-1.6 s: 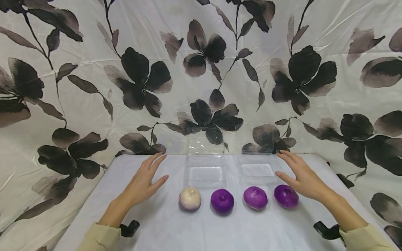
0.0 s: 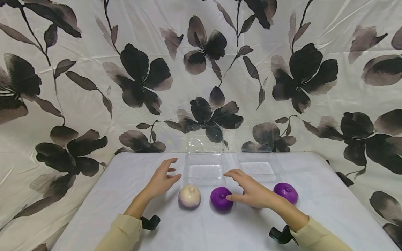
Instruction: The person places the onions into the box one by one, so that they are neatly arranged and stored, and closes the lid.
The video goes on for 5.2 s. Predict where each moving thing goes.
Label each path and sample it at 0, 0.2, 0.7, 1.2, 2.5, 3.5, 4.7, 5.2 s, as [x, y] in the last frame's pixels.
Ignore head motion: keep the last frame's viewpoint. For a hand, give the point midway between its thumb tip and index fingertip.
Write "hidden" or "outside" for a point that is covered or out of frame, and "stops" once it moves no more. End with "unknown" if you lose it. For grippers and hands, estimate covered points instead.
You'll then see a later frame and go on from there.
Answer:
dark purple onion: [222, 199] [222, 199] [222, 199] [221, 199] [221, 198] [214, 178] [205, 168] [200, 169]
right hand: [219, 184] [216, 186] [212, 193] [211, 196] [211, 194] [204, 173] [197, 163] [192, 164]

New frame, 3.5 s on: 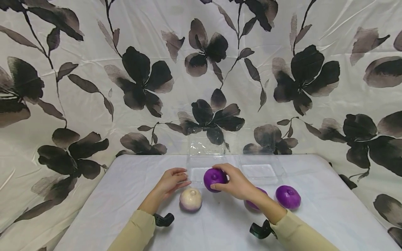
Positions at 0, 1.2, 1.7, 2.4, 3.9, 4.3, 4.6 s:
dark purple onion: [215, 180] [206, 170] [201, 171] stops
right hand: [206, 175] [198, 165] [193, 167] [192, 168] [197, 170] [200, 171] [201, 172]

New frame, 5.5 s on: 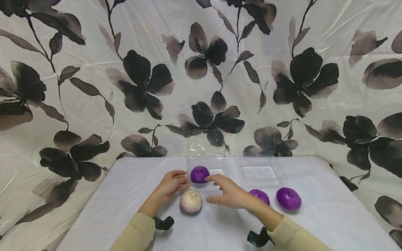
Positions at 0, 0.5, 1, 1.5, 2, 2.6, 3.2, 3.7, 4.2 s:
cream-white onion: [191, 202] [191, 202] [190, 202] [189, 201] [191, 201] [198, 193] [207, 177] [215, 169] [216, 167]
right hand: [199, 187] [190, 196] [183, 198] [180, 198] [184, 199] [191, 191] [200, 177] [208, 168] [209, 166]

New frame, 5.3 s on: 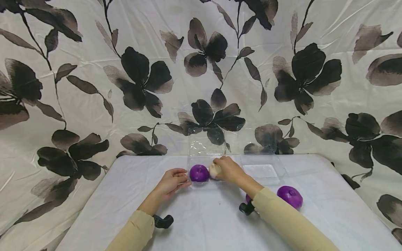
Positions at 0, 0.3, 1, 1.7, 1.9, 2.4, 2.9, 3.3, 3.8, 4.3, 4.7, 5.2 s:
clear plastic box's hinged lid: [207, 141] [207, 141] [207, 141] [207, 141] [206, 142] [207, 142] [207, 143] [207, 147] [208, 156] [208, 163] [208, 168] [208, 169]
right hand: [209, 170] [209, 170] [212, 154] [219, 140] [218, 140] [218, 140] [221, 139] [223, 143] [223, 152] [224, 163] [225, 167] [225, 172]

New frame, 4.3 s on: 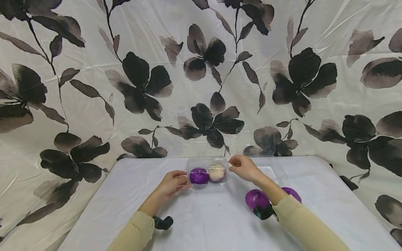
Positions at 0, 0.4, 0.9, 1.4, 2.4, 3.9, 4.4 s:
left hand: [182, 176] [179, 175] [180, 178] [182, 178] [182, 178] [178, 177] [171, 173]
right hand: [223, 165] [224, 169] [224, 174] [222, 175] [222, 176] [226, 169] [242, 166]

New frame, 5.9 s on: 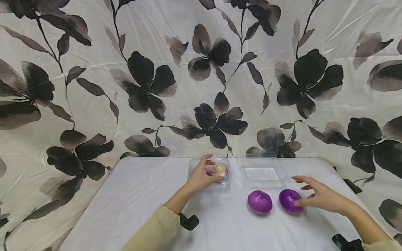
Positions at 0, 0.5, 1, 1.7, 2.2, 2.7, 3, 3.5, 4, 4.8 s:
purple onion: [291, 202] [291, 202] [291, 201] [291, 200] [292, 198] [289, 185] [284, 178] [274, 170] [265, 169] [257, 171]
left hand: [212, 165] [228, 163] [236, 163] [238, 171] stops
right hand: [285, 187] [284, 193] [282, 195] [280, 195] [281, 193] [278, 181] [274, 175] [264, 168] [255, 167] [248, 170]

